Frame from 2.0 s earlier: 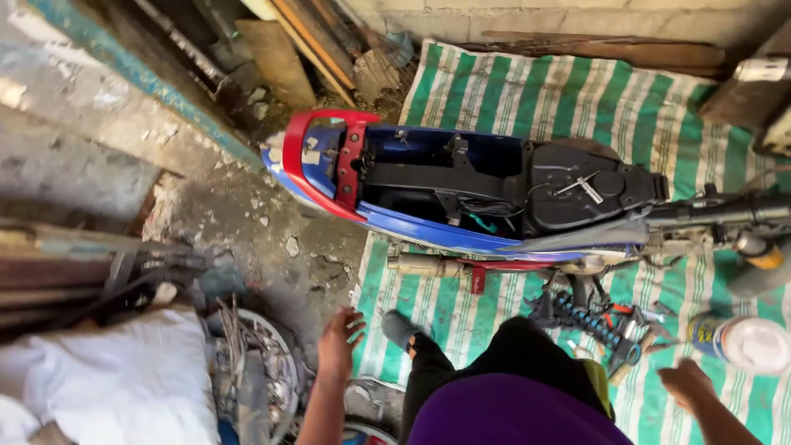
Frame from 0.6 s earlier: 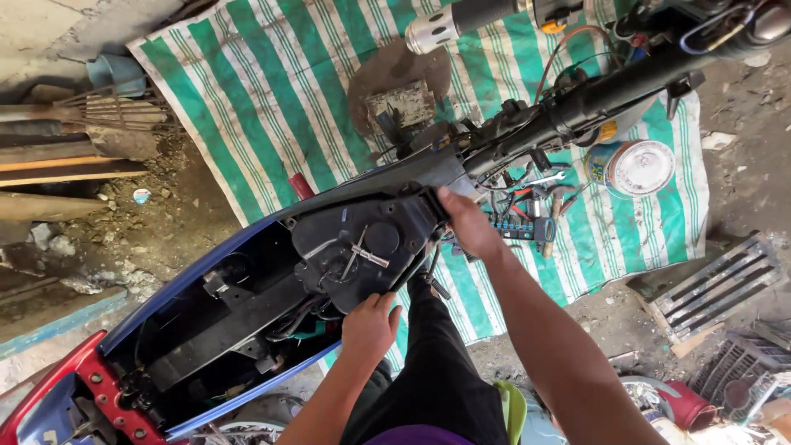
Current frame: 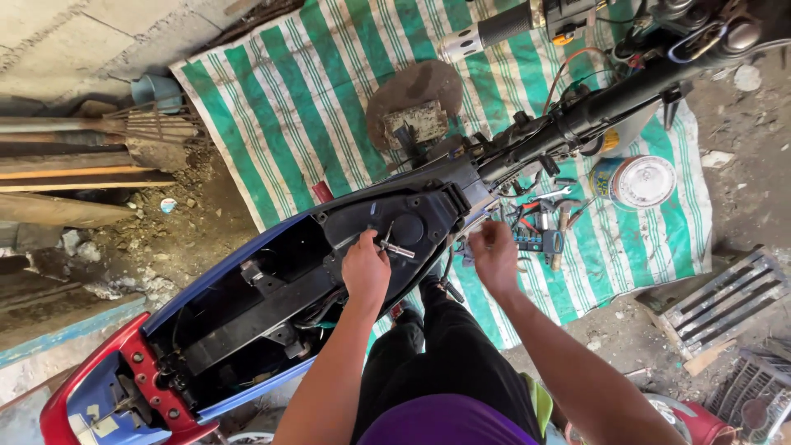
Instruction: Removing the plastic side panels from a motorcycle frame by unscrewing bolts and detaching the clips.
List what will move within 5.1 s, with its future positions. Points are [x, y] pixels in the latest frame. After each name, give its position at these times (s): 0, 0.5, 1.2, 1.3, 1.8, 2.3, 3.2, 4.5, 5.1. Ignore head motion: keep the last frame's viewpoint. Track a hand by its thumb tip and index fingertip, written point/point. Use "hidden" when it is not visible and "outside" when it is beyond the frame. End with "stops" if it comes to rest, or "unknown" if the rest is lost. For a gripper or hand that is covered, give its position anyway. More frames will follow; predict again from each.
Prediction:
silver T-handle socket wrench: [394, 248] [403, 329] [471, 199] [463, 201] [460, 197] [460, 198] [461, 197] [465, 193] [462, 191]
left hand: [380, 255]/[372, 234] [411, 326]/[412, 308] [413, 208]/[405, 204] [416, 186]/[409, 182] [423, 190]/[413, 188] [430, 193]/[415, 191] [435, 189]/[416, 187] stops
right hand: [474, 234]/[484, 226] [405, 338]/[420, 328] [471, 192]/[471, 189] [458, 194]/[457, 192] [459, 201]/[451, 196] [461, 202]/[451, 198] [460, 172]/[454, 197] [466, 200]/[446, 194] [459, 199]/[446, 199]

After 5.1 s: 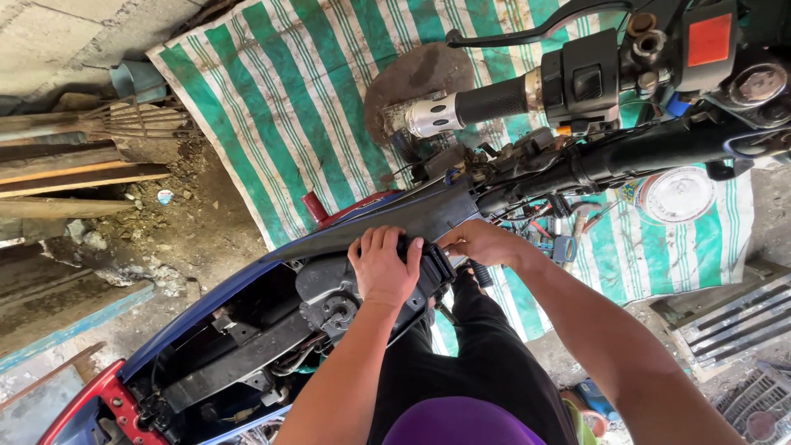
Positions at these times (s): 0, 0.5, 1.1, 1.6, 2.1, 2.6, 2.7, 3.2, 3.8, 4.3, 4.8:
right hand: [447, 251]/[434, 248] [448, 250]/[439, 247] [446, 251]/[450, 246] [446, 248]/[441, 248] [448, 250]/[439, 249] [497, 238]/[484, 264] [503, 236]/[489, 266] [473, 233]/[463, 217] [469, 243]/[461, 226] [463, 242]/[460, 229] [464, 234]/[456, 219]

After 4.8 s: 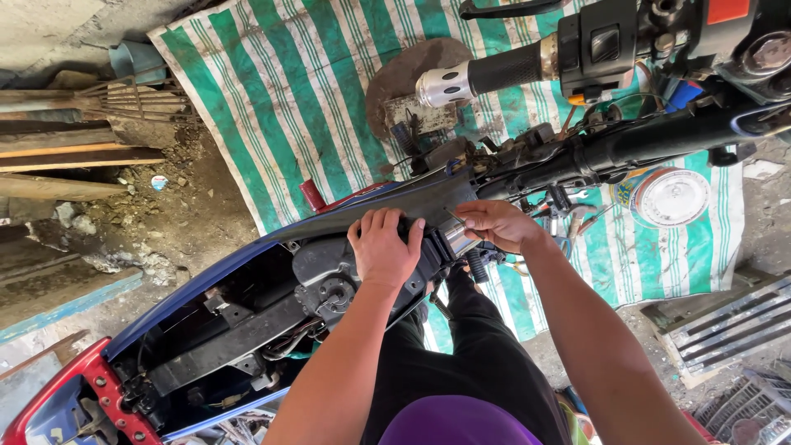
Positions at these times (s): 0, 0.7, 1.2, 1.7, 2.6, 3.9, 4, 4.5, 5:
right hand: [465, 220]/[457, 207] [460, 233]/[460, 224] [471, 215]/[461, 221] stops

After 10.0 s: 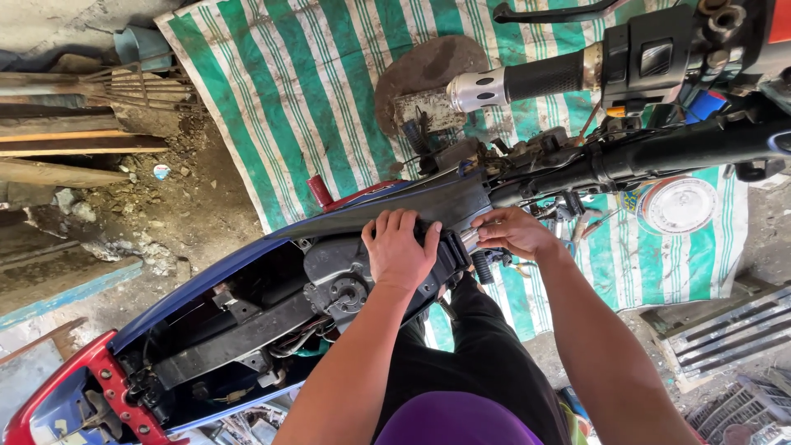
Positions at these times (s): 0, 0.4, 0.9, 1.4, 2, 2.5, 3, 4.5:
silver T-handle socket wrench: [471, 232] [471, 231] [473, 231] [474, 230] [480, 221] [419, 221] stops
right hand: [477, 231]/[472, 221] [481, 230]/[472, 207] [484, 224]/[476, 221] [479, 234]/[477, 218] [497, 211]/[491, 204] [417, 220]/[402, 200] [457, 229]/[451, 233] [456, 237]/[450, 231]

